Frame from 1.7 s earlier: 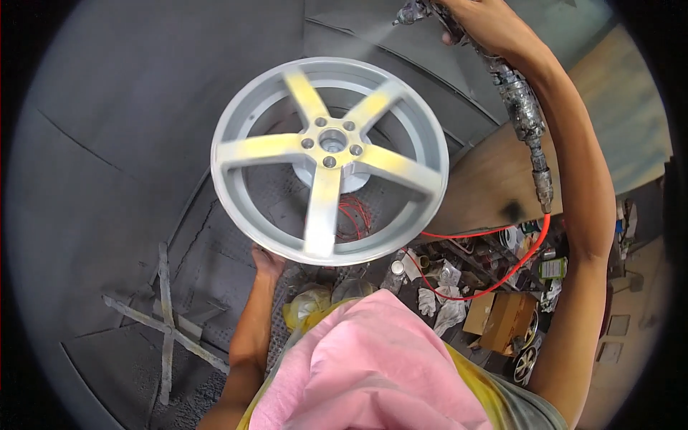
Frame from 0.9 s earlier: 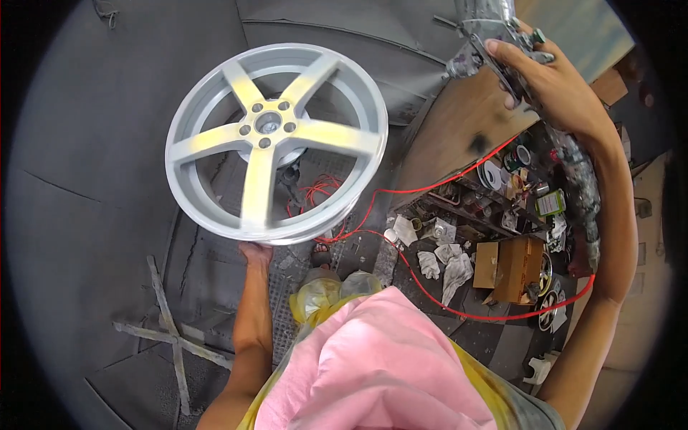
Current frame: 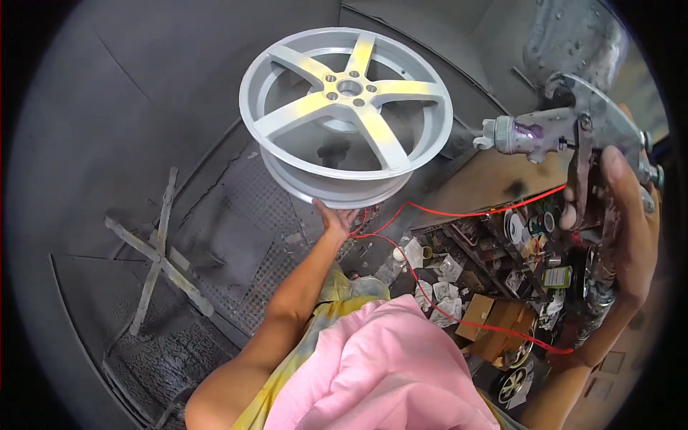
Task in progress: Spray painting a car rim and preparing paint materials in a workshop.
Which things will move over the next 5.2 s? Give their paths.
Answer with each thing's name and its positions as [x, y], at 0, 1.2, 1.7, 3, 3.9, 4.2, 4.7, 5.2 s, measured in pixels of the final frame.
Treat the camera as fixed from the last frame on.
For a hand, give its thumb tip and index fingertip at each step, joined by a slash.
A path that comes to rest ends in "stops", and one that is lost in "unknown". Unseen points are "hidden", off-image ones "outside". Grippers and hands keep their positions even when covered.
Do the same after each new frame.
white five-spoke car rim: [346, 107] [365, 106] [365, 106] [344, 109] [326, 120] [320, 117] [315, 114] [311, 109]
paint spray gun with cup: [575, 124] [480, 259] [470, 256] [547, 150] [488, 153] [450, 147] [444, 147] [438, 133]
red air hose: [505, 331] [415, 251] [417, 252] [443, 334] [304, 304] [269, 301] [272, 312] [275, 330]
left hand: [311, 198]/[337, 194] [478, 284]/[466, 290] [475, 282]/[459, 290] [296, 188]/[316, 192] [262, 157]/[278, 161] [265, 164]/[282, 167] [248, 173]/[267, 174] [250, 177]/[265, 177]
right hand: [598, 140]/[578, 123] [461, 274]/[478, 257] [454, 276]/[469, 260] [542, 172]/[541, 171] [469, 176]/[487, 173] [425, 170]/[449, 174] [434, 185]/[452, 191] [438, 171]/[465, 174]

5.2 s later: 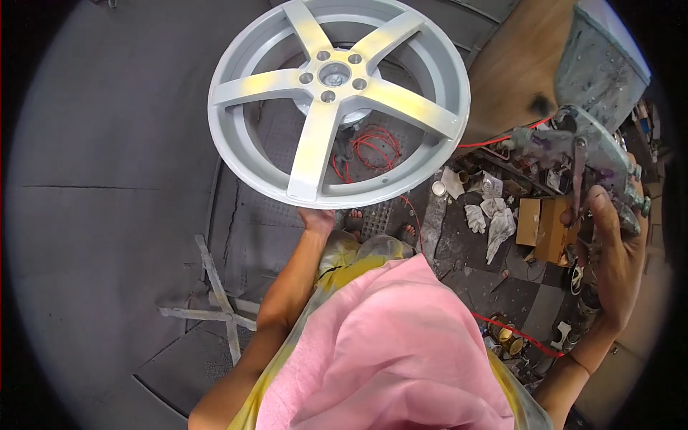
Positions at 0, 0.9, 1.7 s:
paint spray gun with cup: [583, 145] [604, 137] [595, 136]
left hand: [298, 188]/[312, 180] [281, 184]/[296, 177] [274, 177]/[289, 169]
right hand: [602, 187]/[600, 174] [607, 171]/[597, 172] [601, 170]/[596, 164]

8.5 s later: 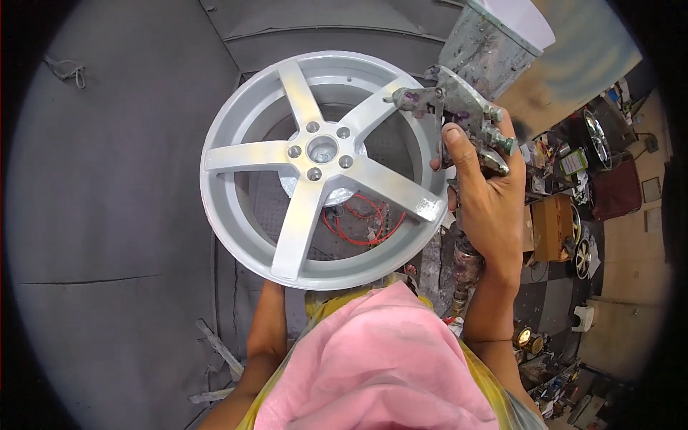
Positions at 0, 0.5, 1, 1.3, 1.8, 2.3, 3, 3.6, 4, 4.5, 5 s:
paint spray gun with cup: [460, 102] [504, 112] [534, 156] [545, 141] [557, 174] [535, 133] [528, 159] [522, 173] [531, 146] [534, 195] [537, 151]
red air hose: [371, 241] [367, 231] [549, 310] [570, 277] [576, 265] [572, 274] [556, 279] [570, 281] [568, 274] [575, 281] [570, 292]
right hand: [453, 127]/[454, 113] [498, 136]/[499, 127] [541, 176]/[533, 158] [554, 158]/[543, 144] [573, 186]/[560, 168] [547, 159]/[533, 147] [538, 186]/[523, 159] [535, 191]/[520, 168] [539, 170]/[527, 148] [548, 219]/[530, 187] [544, 179]/[533, 156]

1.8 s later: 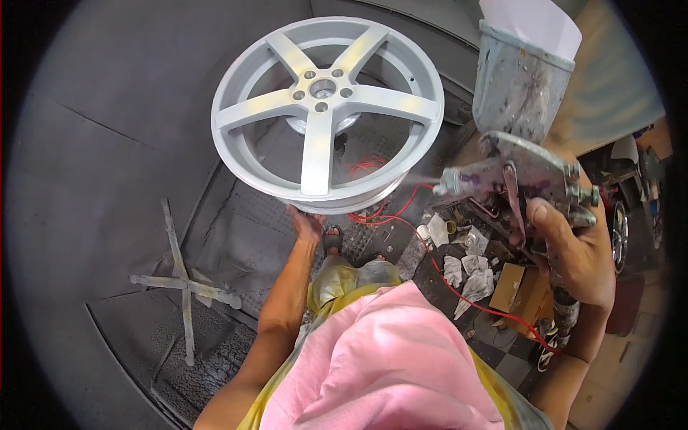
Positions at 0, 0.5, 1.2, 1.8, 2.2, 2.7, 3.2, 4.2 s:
paint spray gun with cup: [518, 172] [498, 105] [472, 126] [444, 125] [481, 112] [448, 155] [485, 117] [533, 153]
red air hose: [495, 313] [483, 322] [451, 307] [465, 320] [475, 316] [469, 322] [467, 344] [479, 358]
left hand: [286, 204]/[305, 196] [302, 204]/[323, 200] [358, 221]/[369, 229] [280, 196]/[291, 195] [337, 207]/[350, 207] [294, 210]/[303, 202] [294, 206]/[304, 195] [323, 207]/[333, 197]
right hand: [535, 198]/[529, 172] [503, 140]/[497, 128] [473, 162]/[471, 129] [453, 152]/[450, 125] [483, 143]/[480, 118] [456, 195]/[453, 150] [484, 156]/[483, 127] [523, 190]/[527, 154]

